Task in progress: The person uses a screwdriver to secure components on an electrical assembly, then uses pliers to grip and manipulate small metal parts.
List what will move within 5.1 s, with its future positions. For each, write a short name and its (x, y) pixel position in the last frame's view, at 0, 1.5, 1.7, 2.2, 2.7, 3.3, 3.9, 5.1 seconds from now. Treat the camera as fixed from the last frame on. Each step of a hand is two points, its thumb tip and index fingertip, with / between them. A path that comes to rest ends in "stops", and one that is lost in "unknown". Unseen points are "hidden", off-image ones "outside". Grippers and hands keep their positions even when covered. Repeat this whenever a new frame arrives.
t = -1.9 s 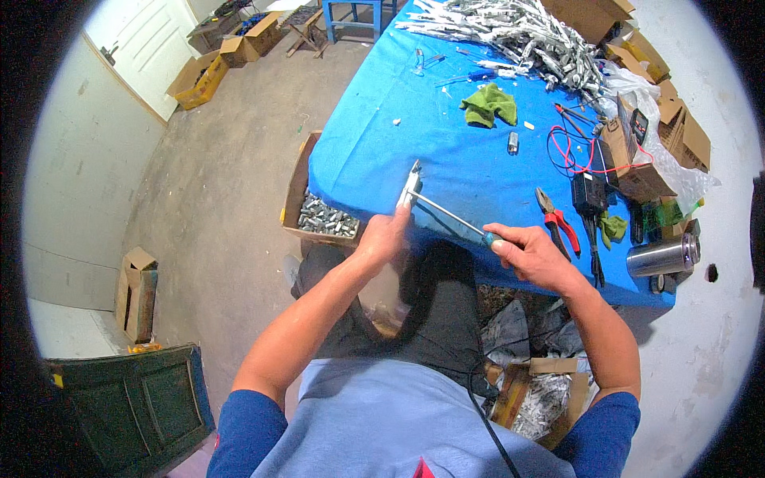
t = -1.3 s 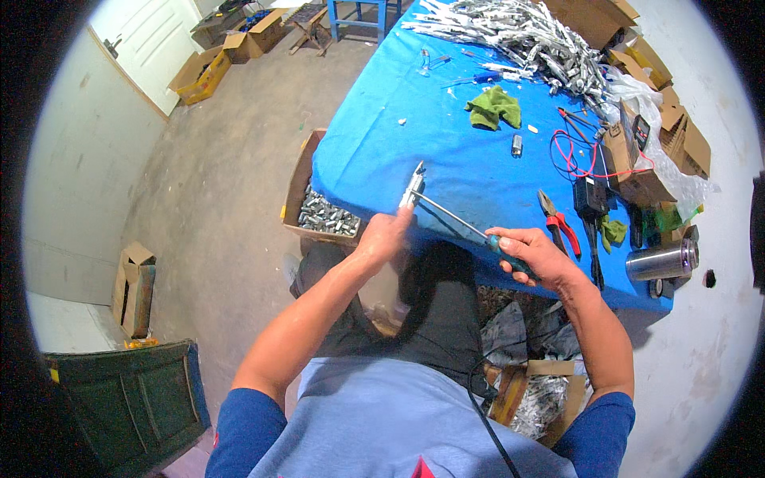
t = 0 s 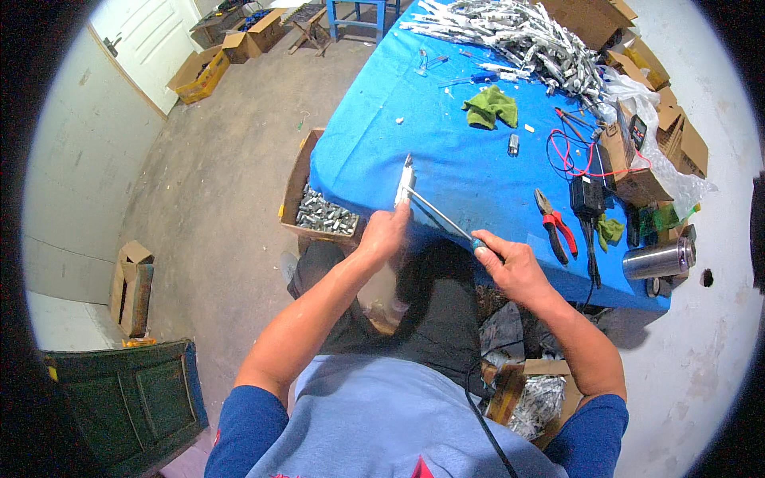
teal-handled long screwdriver: (459, 229) (451, 226) (448, 227) (458, 224) (456, 226) (455, 216) (445, 221) (441, 230)
right hand: (479, 249)/(473, 235) (469, 252)/(470, 230) (463, 258)/(466, 234) (482, 234)/(468, 228) (483, 248)/(470, 229) (483, 229)/(470, 222) (467, 248)/(466, 225) (463, 250)/(454, 241)

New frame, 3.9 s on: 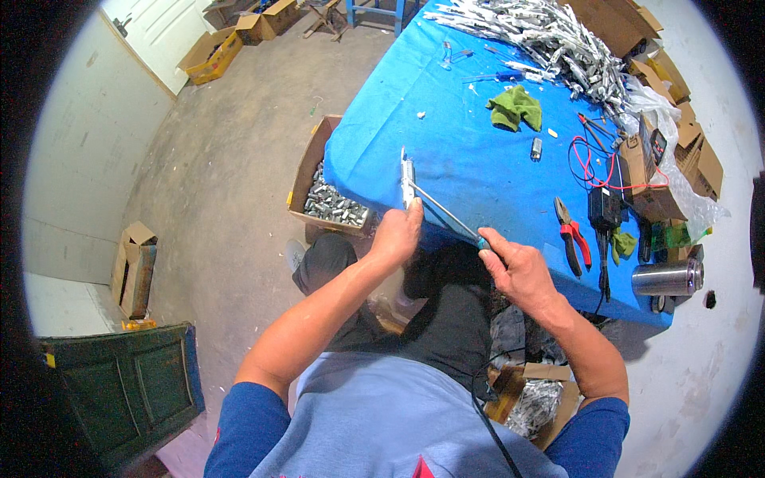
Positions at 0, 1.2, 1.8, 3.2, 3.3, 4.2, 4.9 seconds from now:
teal-handled long screwdriver: (463, 226) (457, 233) (517, 199) (462, 183) (462, 186) (531, 131) (506, 257)
white and silver electrical assembly: (408, 180) (412, 183) (414, 187) (467, 223) (471, 225) (460, 194) (464, 195)
left hand: (418, 200)/(411, 233) (422, 200)/(419, 232) (425, 204)/(420, 243) (427, 208)/(411, 217) (437, 215)/(416, 215) (440, 205)/(422, 203) (444, 212)/(431, 209)
right hand: (484, 255)/(484, 231) (478, 256)/(468, 245) (524, 234)/(518, 233) (488, 219)/(476, 220) (490, 220)/(478, 221) (538, 167)/(534, 173) (523, 296)/(524, 272)

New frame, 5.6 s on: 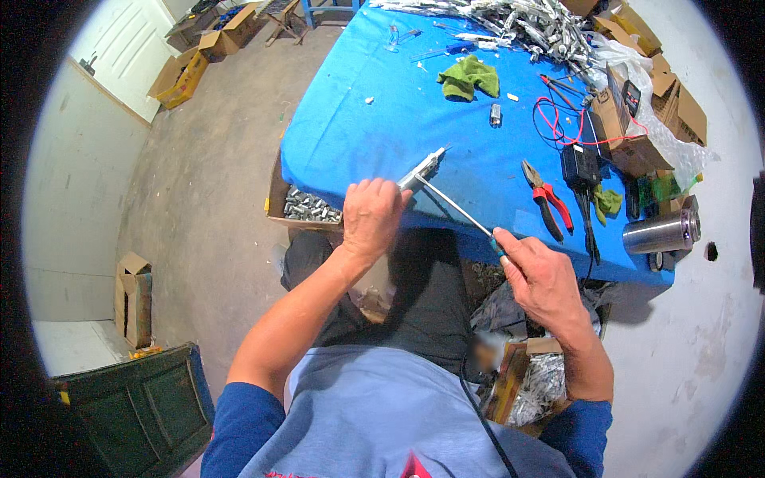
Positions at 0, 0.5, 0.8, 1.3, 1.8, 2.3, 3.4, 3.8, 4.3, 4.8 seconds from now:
teal-handled long screwdriver: (473, 221) (489, 194) (488, 194) (489, 186) (485, 190) (481, 186) (481, 205) (481, 199) (491, 206) (480, 204)
right hand: (507, 263)/(500, 235) (526, 206)/(511, 199) (527, 213)/(513, 194) (525, 193)/(512, 186) (516, 205)/(504, 190) (513, 192)/(505, 186) (513, 226)/(504, 207) (513, 211)/(503, 206) (521, 224)/(512, 212) (512, 224)/(504, 206)

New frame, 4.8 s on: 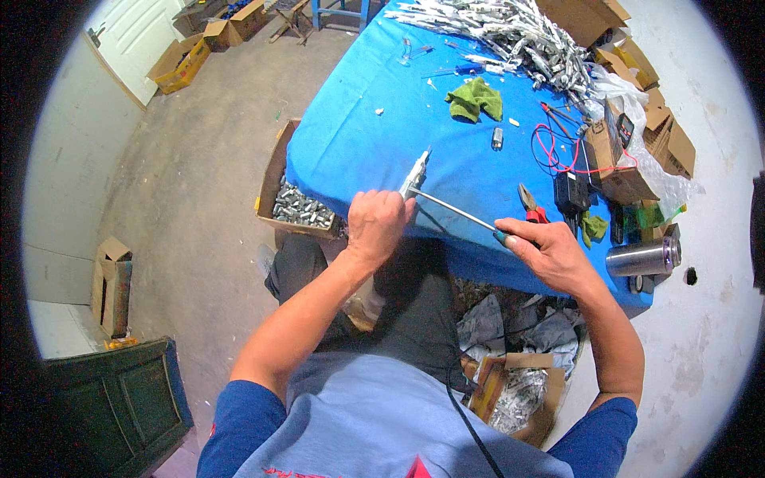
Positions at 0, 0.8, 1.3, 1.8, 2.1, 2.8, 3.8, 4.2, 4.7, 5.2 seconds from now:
teal-handled long screwdriver: (480, 222) (482, 217) (480, 215) (479, 207) (477, 211) (476, 219) (460, 234) (465, 224) (462, 216) (460, 216)
left hand: (411, 204)/(394, 210) (412, 206)/(395, 213) (413, 207)/(395, 215) (406, 207)/(387, 213) (399, 210)/(383, 217) (385, 202)/(376, 214) (390, 198)/(378, 203) (387, 202)/(377, 205) (388, 202)/(378, 204) (378, 195)/(368, 199)
right hand: (510, 243)/(503, 226) (522, 239)/(506, 219) (515, 236)/(501, 217) (512, 221)/(501, 209) (509, 224)/(499, 211) (509, 236)/(497, 220) (487, 257)/(476, 245) (494, 252)/(487, 231) (495, 245)/(486, 223) (489, 229)/(478, 227)

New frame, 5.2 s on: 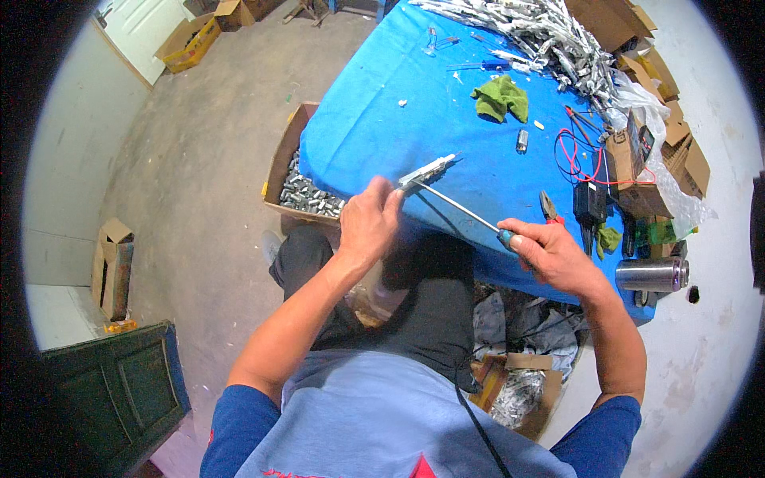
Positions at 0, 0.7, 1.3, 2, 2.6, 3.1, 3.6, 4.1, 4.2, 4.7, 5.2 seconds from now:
teal-handled long screwdriver: (484, 222) (489, 203) (471, 213) (477, 204) (473, 235) (464, 198) (401, 132) (411, 181) (407, 204) (379, 281) (392, 238)
white and silver electrical assembly: (424, 173) (420, 168) (409, 159) (409, 165) (421, 180) (403, 169) (396, 168) (414, 220) (412, 244) (406, 302) (424, 254)
left hand: (397, 192)/(386, 195) (403, 197)/(394, 197) (396, 189)/(387, 191) (394, 192)/(385, 193) (392, 202)/(380, 204) (396, 198)/(392, 212) (340, 201)/(373, 226) (325, 221)/(367, 252) (330, 223)/(374, 254) (367, 267)/(381, 290) (400, 246)/(402, 268)
right hand: (513, 240)/(500, 234) (523, 223)/(510, 209) (499, 233)/(488, 215) (506, 217)/(493, 211) (505, 262)/(505, 240) (476, 234)/(472, 222) (385, 169)/(412, 151) (424, 228)/(412, 200) (426, 255)/(409, 221) (425, 325)/(405, 279) (445, 264)/(432, 222)

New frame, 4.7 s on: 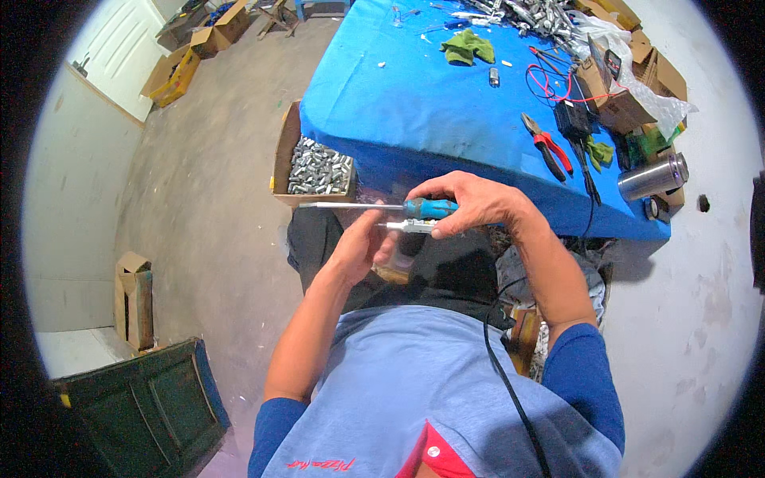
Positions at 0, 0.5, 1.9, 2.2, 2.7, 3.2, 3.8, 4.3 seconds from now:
teal-handled long screwdriver: (388, 207) (393, 166) (467, 122) (452, 127) (433, 106) (404, 127) (419, 111) (414, 103)
white and silver electrical assembly: (418, 226) (425, 176) (432, 143) (441, 143) (438, 129) (412, 142) (429, 156) (426, 151)
left hand: (376, 203)/(393, 224) (401, 172)/(408, 194) (434, 166)/(429, 183) (449, 176)/(444, 188) (401, 168)/(403, 190) (373, 149)/(383, 172) (394, 144)/(385, 157) (402, 149)/(399, 170)
right hand: (439, 238)/(413, 204) (445, 180)/(425, 147) (452, 154)/(453, 158) (443, 163)/(448, 163) (465, 149)/(461, 134) (451, 139)/(434, 122) (446, 142)/(449, 119) (441, 135)/(447, 119)

